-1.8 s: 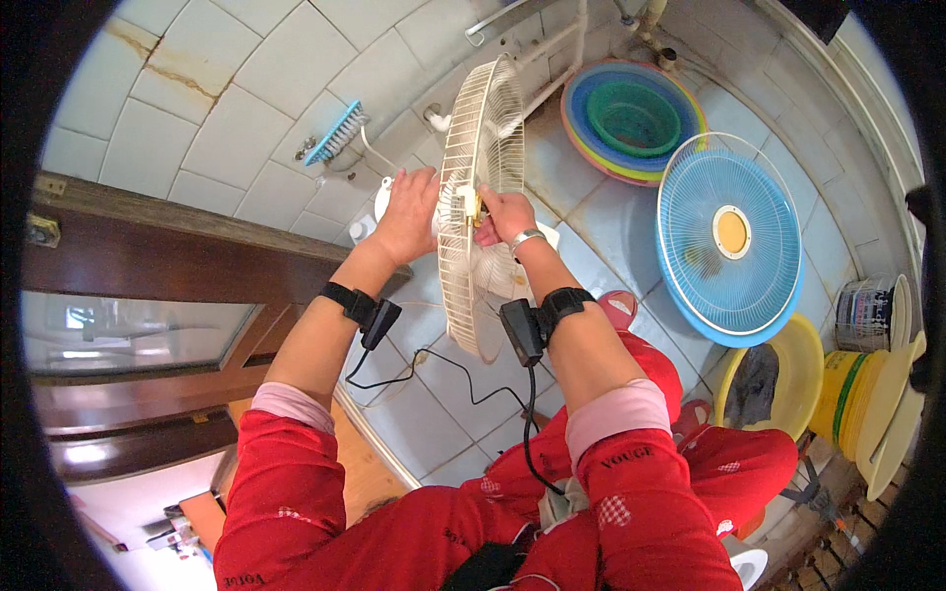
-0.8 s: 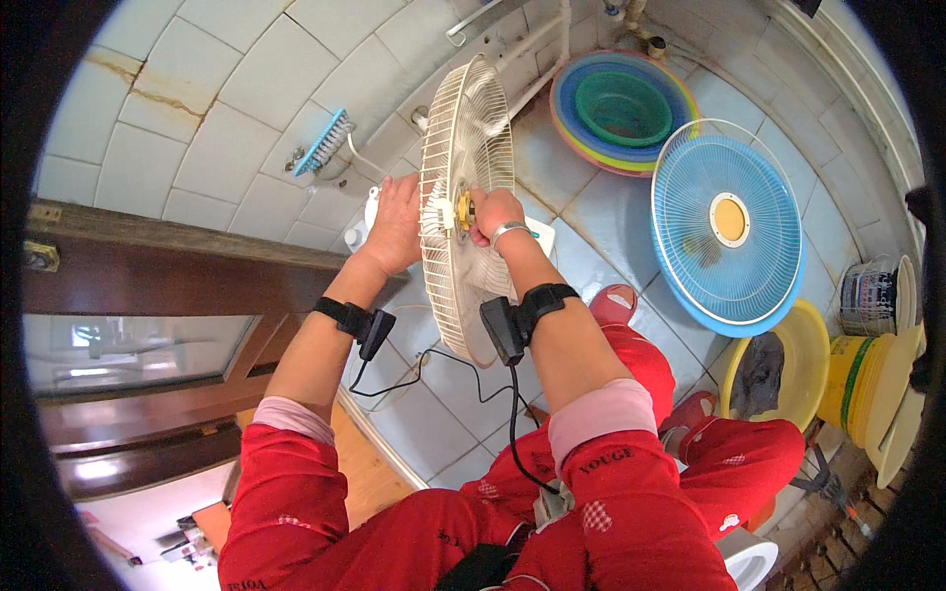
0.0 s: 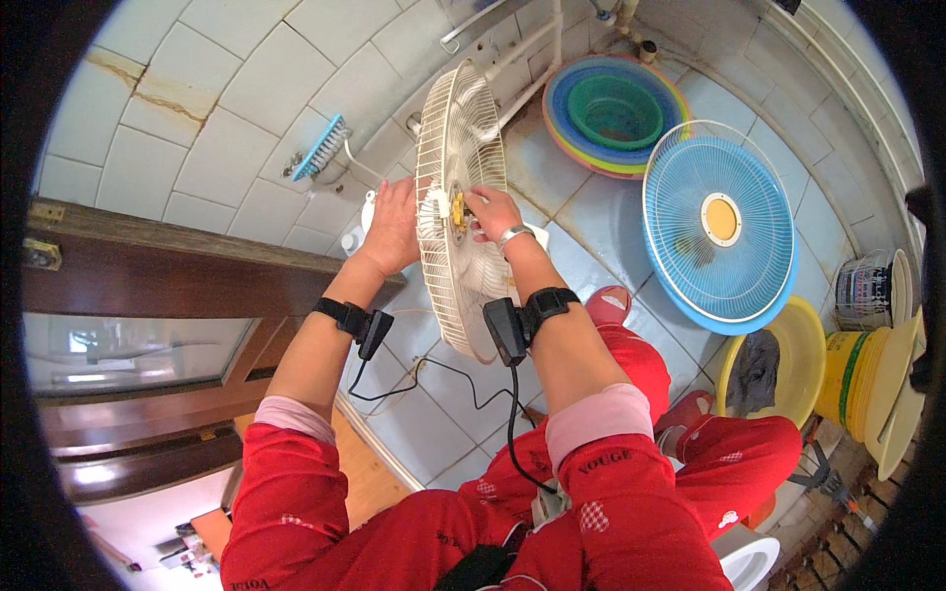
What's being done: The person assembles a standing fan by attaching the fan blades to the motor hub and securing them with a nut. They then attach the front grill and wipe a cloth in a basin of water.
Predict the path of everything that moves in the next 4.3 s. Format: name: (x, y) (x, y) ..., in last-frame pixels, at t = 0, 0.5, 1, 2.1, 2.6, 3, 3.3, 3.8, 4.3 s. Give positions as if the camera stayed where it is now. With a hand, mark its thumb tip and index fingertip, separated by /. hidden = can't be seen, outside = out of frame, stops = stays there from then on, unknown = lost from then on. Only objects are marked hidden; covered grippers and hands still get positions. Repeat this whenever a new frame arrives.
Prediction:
right hand: (461, 199)/(465, 195) (454, 206)/(468, 204) (457, 196)/(463, 221) (472, 188)/(464, 214) (456, 202)/(463, 206) (446, 211)/(461, 202) (442, 212)/(459, 201) (442, 215)/(468, 210) (453, 213)/(477, 195)

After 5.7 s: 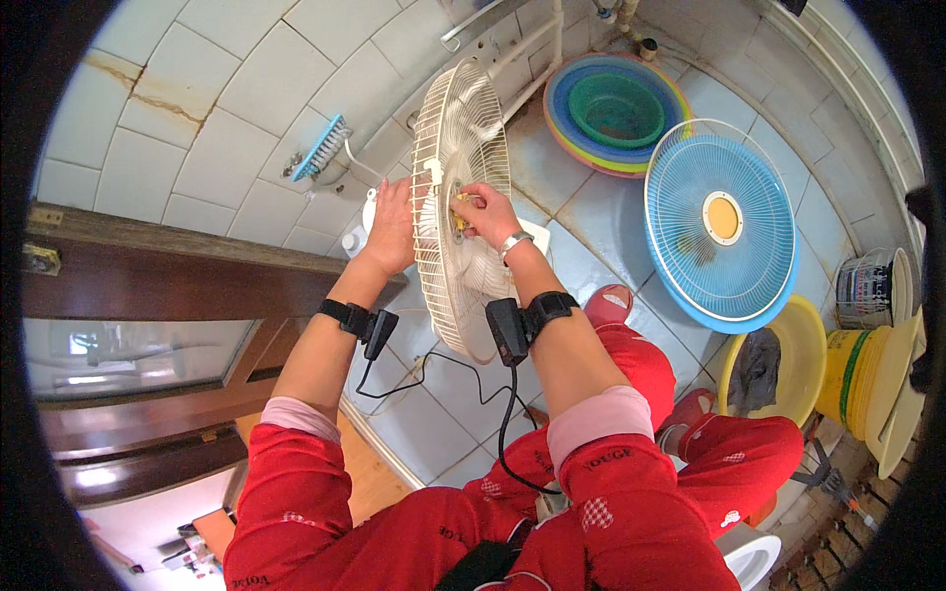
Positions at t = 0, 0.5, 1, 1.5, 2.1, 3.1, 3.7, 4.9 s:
yellow plastic lock nut: (461, 211) (459, 206) (471, 214) (463, 216) (510, 203) (497, 212) (494, 231) (490, 230)
cream wire rear fan grille: (457, 210) (456, 209) (465, 210) (461, 211) (460, 209) (462, 207) (497, 204) (489, 206)
right hand: (452, 200)/(464, 190) (454, 216)/(460, 192) (462, 197)/(466, 205) (461, 201)/(468, 213) (515, 183)/(514, 195) (485, 213)/(484, 219) (480, 234)/(482, 231) (474, 233)/(477, 229)

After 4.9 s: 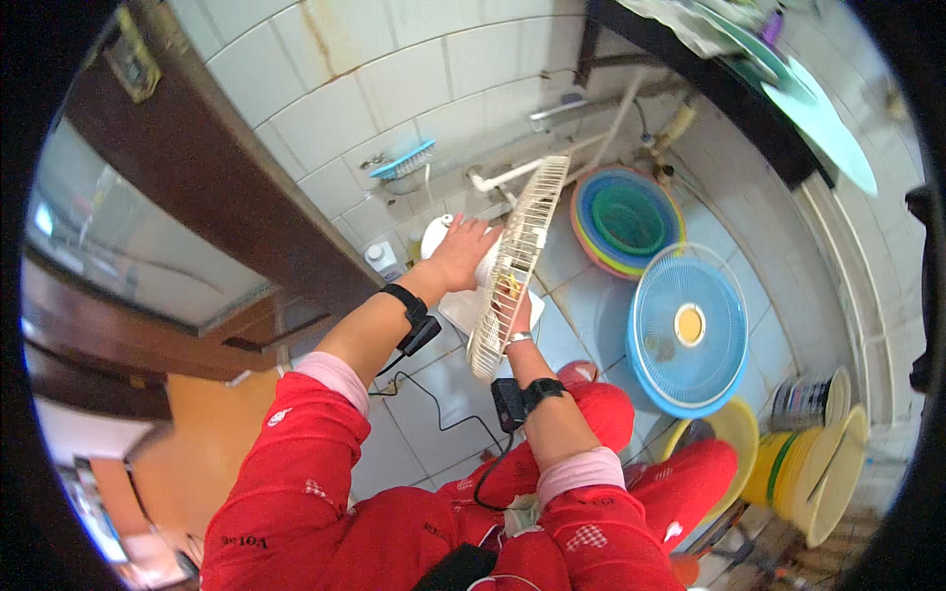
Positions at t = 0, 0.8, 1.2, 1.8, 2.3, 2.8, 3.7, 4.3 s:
yellow plastic lock nut: (511, 285) (492, 276) (499, 278) (501, 269) (507, 272) hidden hidden hidden
cream wire rear fan grille: (517, 266) (495, 255) (508, 261) (490, 256) (493, 256) (488, 279) (487, 274) (491, 272)
white fan body with motor: (451, 244) (473, 250) (473, 250) (473, 250) (440, 242) (443, 241) stops
left hand: (476, 280)/(498, 228) (483, 243)/(473, 197) (516, 209)/(548, 178) (479, 209)/(485, 166) (440, 222)/(417, 216) (446, 228)/(432, 221) (434, 244)/(415, 218) (440, 347)/(430, 299)
right hand: (498, 283)/(500, 281) (489, 280)/(493, 270) (494, 284)/(503, 274) (488, 257)/(493, 259) (494, 253)/(494, 258) (483, 279)/(490, 281) stops

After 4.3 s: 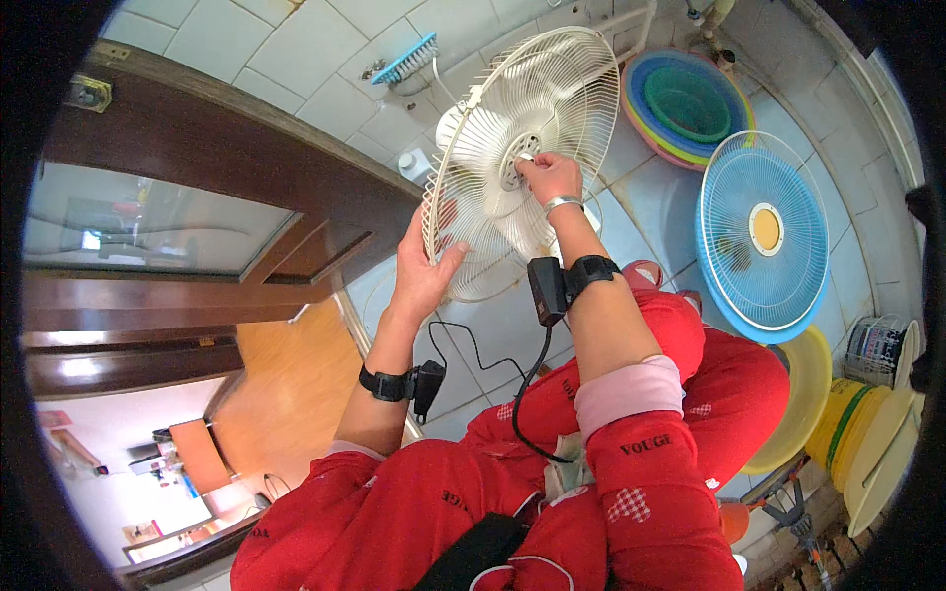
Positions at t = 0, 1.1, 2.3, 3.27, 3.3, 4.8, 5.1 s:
yellow plastic lock nut: hidden hidden (555, 191) (585, 179) (583, 178) (561, 170) (563, 181)
left hand: (458, 248)/(441, 195) (508, 295)/(507, 268) (526, 173)/(538, 170) stops
right hand: (518, 163)/(531, 170) (516, 168)/(526, 176) (555, 157)/(554, 176) (599, 165)/(583, 158) (592, 166)/(581, 158) (546, 187)/(562, 149) (561, 192)/(564, 158)

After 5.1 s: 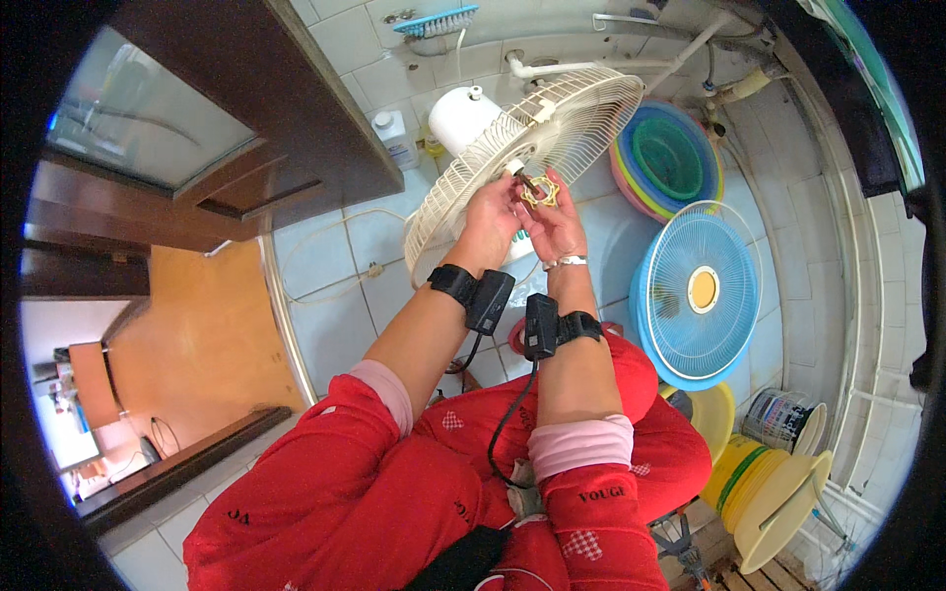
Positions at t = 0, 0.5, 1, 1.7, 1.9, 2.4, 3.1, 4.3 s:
yellow plastic lock nut: (541, 192) (537, 188) (536, 184) (522, 168) (519, 167) (518, 165) (511, 169) (510, 168)
left hand: (506, 172)/(518, 174) (504, 171)/(514, 178) (506, 171)/(517, 175) (506, 171)/(514, 172) (504, 174)/(518, 173) (509, 241)/(521, 244) (447, 243)/(432, 160) (417, 222)/(434, 168)
right hand: (536, 202)/(548, 170) (534, 203)/(546, 168) (531, 198)/(546, 165) (510, 182)/(532, 160) (508, 181)/(532, 160) (503, 178)/(529, 159) (527, 156)/(510, 173) (526, 162)/(505, 178)

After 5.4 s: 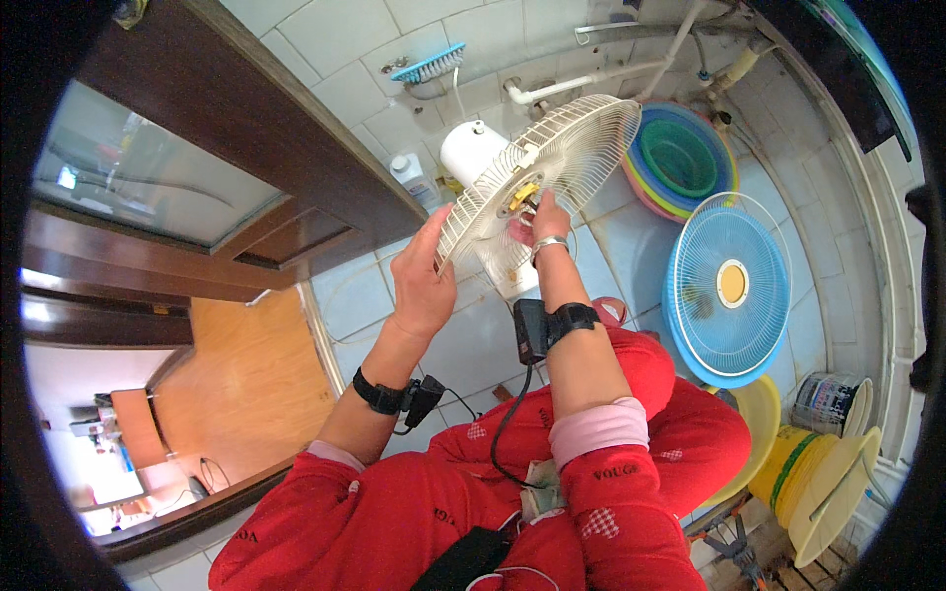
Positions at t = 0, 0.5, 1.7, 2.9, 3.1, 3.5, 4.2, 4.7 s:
right hand: (541, 186)/(531, 198) (534, 183)/(523, 199) (533, 182)/(518, 202) (540, 191)/(523, 202) (524, 187)/(536, 188) (541, 190)/(517, 204) (527, 185)/(524, 200) (512, 193)/(535, 182)

